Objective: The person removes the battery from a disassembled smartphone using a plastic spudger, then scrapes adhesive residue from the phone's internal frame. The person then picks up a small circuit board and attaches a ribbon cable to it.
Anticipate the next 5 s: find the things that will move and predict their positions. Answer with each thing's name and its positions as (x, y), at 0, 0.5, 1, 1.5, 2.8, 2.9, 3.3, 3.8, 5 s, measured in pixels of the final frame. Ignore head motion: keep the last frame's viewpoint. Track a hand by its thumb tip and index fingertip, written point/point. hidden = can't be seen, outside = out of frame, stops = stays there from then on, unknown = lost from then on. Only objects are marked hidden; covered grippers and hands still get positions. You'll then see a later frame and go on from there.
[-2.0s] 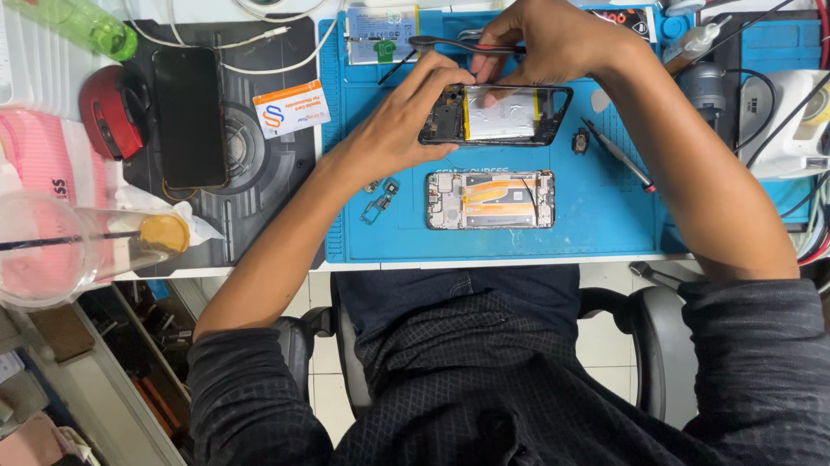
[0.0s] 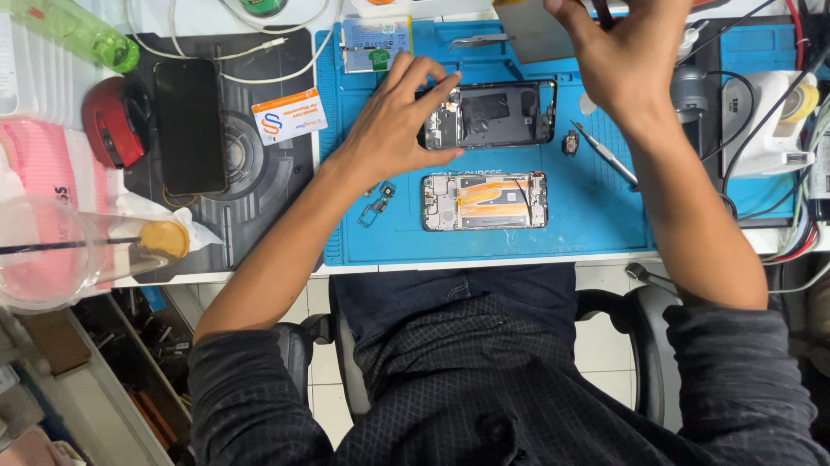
silver phone battery with yellow edges: hidden (475, 115) (456, 124) (464, 133) (463, 133) (465, 132) (467, 141) (466, 145) (466, 153)
black cleaning brush: hidden (580, 67) (548, 87) (532, 119) (536, 119) (538, 120) (546, 106) (548, 118) (527, 132)
black phone midframe: (490, 115) (496, 97) stops
left hand: (456, 158)/(458, 81) (463, 106)/(470, 71) (460, 104)/(470, 86) (468, 117)/(480, 93) (470, 117)/(485, 93) (472, 119)/(487, 97) (476, 127)/(492, 107) (474, 129)/(491, 117) (474, 133)/(492, 117)

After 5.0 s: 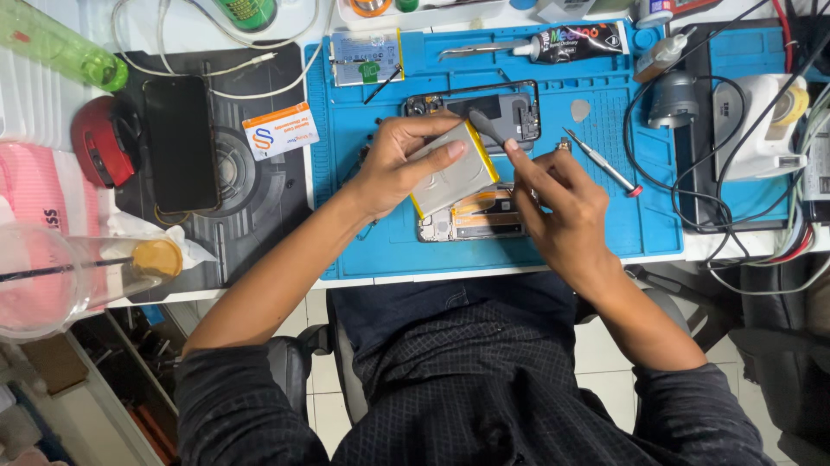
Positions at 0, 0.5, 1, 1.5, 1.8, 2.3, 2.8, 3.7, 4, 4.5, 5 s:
black cleaning brush: (511, 148) (514, 138) (514, 141) (515, 144) (530, 132) (522, 144) (514, 150) (518, 144) (518, 145) (513, 151) (522, 150)
left hand: (459, 149)/(477, 131) (459, 145)/(477, 125) (456, 144)/(474, 124) (452, 139)/(470, 114) (460, 148)/(477, 128) (457, 145)/(476, 122) (461, 152)/(480, 136) (458, 148)/(478, 126) (461, 151)/(481, 131) (462, 153)/(481, 135) (465, 158)/(484, 139)

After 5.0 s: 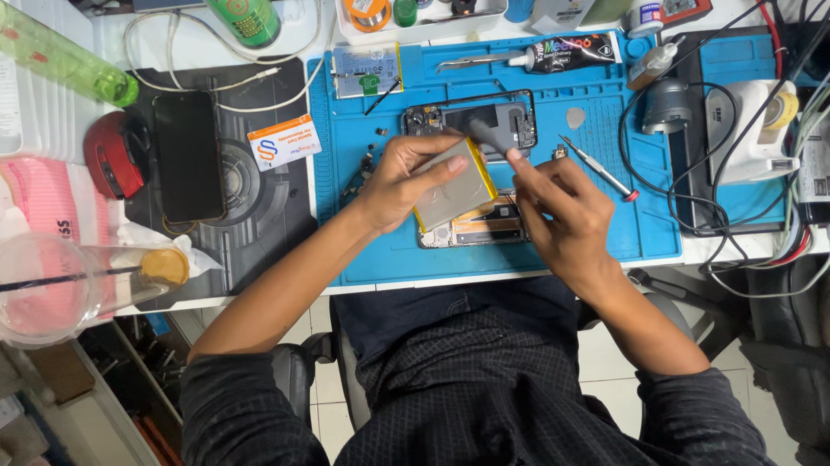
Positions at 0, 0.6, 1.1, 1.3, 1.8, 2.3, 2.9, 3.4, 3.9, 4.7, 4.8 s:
silver phone battery with yellow edges: (451, 184) (443, 174) (444, 176) (444, 177) (446, 182) (446, 175) (431, 157) (478, 164) (350, 136) (346, 199) (392, 179)
black cleaning brush: (514, 157) (508, 155) (511, 156) (515, 159) (511, 156) (512, 157) (532, 157) (554, 117) (405, 79) (492, 82) (490, 97)
left hand: (459, 165)/(478, 147) (453, 155)/(471, 131) (454, 157)/(473, 136) (452, 157)/(470, 134) (454, 160)/(472, 139) (454, 161)/(472, 139) (433, 138)/(445, 108) (421, 167)/(398, 102) (383, 171)/(271, 83) (374, 228)/(286, 152) (413, 207)/(328, 119)
right hand: (523, 184)/(513, 147) (521, 186)/(509, 148) (524, 184)/(515, 149) (528, 183)/(518, 149) (523, 183)/(511, 147) (520, 191)/(509, 152) (519, 178)/(527, 130) (496, 148)/(505, 141) (368, 108)/(378, 89) (431, 110)/(429, 85) (448, 128)/(444, 102)

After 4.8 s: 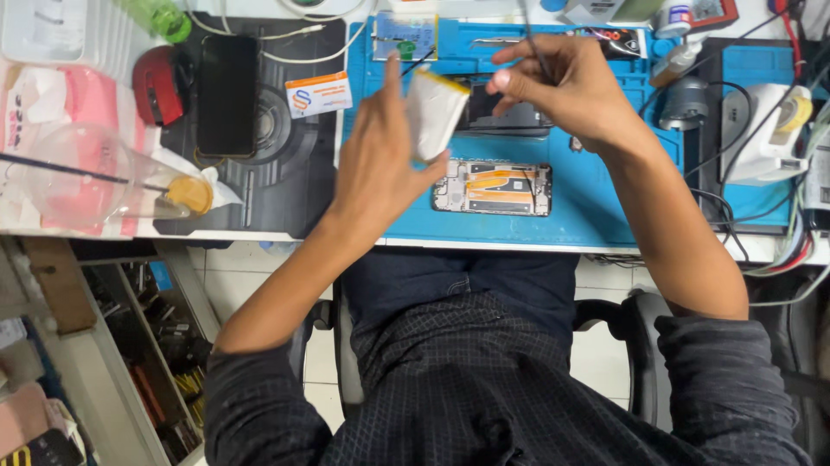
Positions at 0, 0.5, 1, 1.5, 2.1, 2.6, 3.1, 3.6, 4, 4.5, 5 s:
silver phone battery with yellow edges: (436, 115) (633, 85) (644, 91) (656, 90) stops
black cleaning brush: (536, 49) (681, 51) (671, 47) (663, 64) (601, 114) (570, 108) (564, 107) (567, 104) (569, 108) (561, 113) (580, 91)
small black speaker module: (577, 145) (577, 145) hidden hidden (544, 87) (528, 96) stops
left hand: (446, 159)/(383, 54) (492, 142)/(480, 42) (573, 159)/(584, 109) (559, 138)/(591, 88) (548, 97)/(542, 70) (530, 100)/(526, 77) (525, 104)/(523, 78) (526, 105)/(521, 81) (521, 103)/(516, 82) (522, 113)/(515, 88) (522, 110)/(513, 87)
right hand: (492, 75)/(490, 54) (654, 63)/(656, 47) (672, 66)/(672, 46) (669, 83)/(667, 61) (607, 122)/(611, 90) (592, 129)/(573, 99) (587, 128)/(568, 99) (586, 129)/(568, 100) (589, 128)/(572, 100) (588, 132)/(569, 109) (596, 127)/(582, 95)

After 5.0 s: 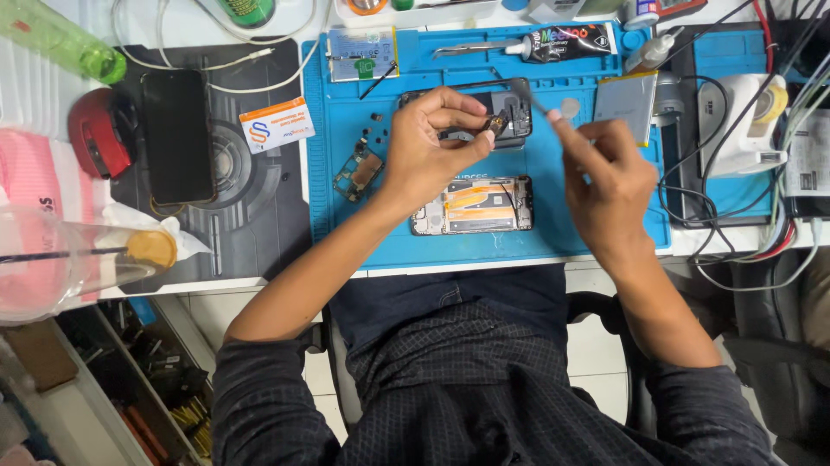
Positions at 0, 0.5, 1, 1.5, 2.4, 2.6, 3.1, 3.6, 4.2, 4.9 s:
black cleaning brush: (552, 116) (563, 119) (564, 116) (560, 117) (557, 118) (582, 122) (545, 103) (593, 91) (542, 96) (540, 147)
black phone midframe: (466, 111) (466, 111) (466, 111) (466, 111) (466, 111) (466, 111) (464, 117) (482, 94) (432, 65) (412, 122)
small black speaker module: (495, 124) (504, 128) (506, 124) (510, 115) (535, 152) (564, 151) (561, 178) stops
left hand: (494, 136)/(483, 113) (498, 140)/(489, 117) (498, 138)/(490, 114) (497, 129)/(493, 108) (526, 166)/(528, 148) (510, 195)/(506, 185) (492, 218)/(506, 197) (453, 156)/(416, 94) (387, 86)/(456, 20) (352, 202)/(479, 68)
right hand: (571, 150)/(555, 123) (574, 151)/(561, 126) (574, 147)/(561, 119) (570, 151)/(560, 119) (538, 149)/(537, 141) (571, 143)/(575, 138) (533, 113)/(548, 104) (549, 95)/(550, 90) (508, 131)/(509, 102) (543, 163)/(542, 134)

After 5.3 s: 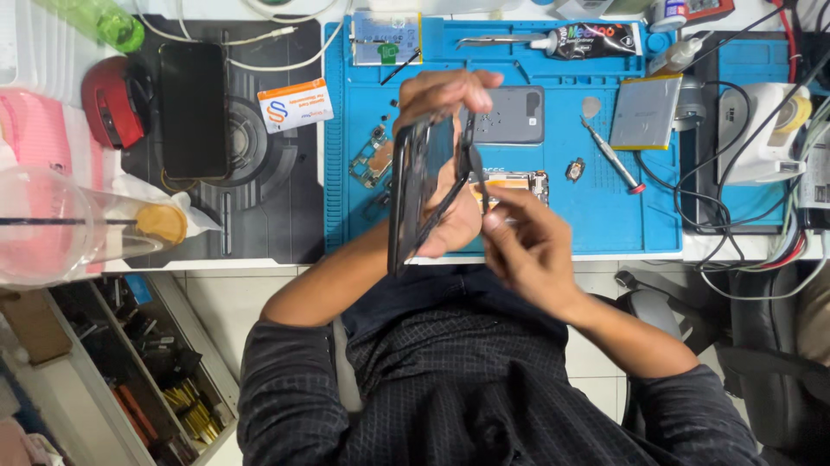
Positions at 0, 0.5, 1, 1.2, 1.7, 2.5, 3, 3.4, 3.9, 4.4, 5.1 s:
black cleaning brush: (485, 201) (673, 20) (700, 6) (558, 118) (511, 151) (506, 186) (528, 161) (525, 170) (538, 154) (541, 145) (527, 171)
black phone midframe: (431, 179) (408, 112) (433, 137) (423, 153) (444, 189) (413, 191) (408, 86) (424, 63) (433, 64) (448, 67) (441, 74)
left hand: (409, 254)/(456, 90) (394, 192)/(445, 53) (479, 183)/(463, 59) (468, 211)/(450, 88) (481, 252)/(465, 113) (440, 255)/(442, 115) (335, 135)/(479, 75) (341, 84)/(501, 73) (356, 83)/(516, 76) (377, 72)/(518, 84) (381, 83)/(516, 84)
right hand: (489, 223)/(486, 191) outside outside (565, 148)/(562, 123) (518, 193)/(517, 151) (515, 222)/(513, 179) (544, 189)/(528, 157) (543, 192)/(527, 162) (550, 176)/(539, 149) (552, 171)/(541, 142) (542, 195)/(527, 167)

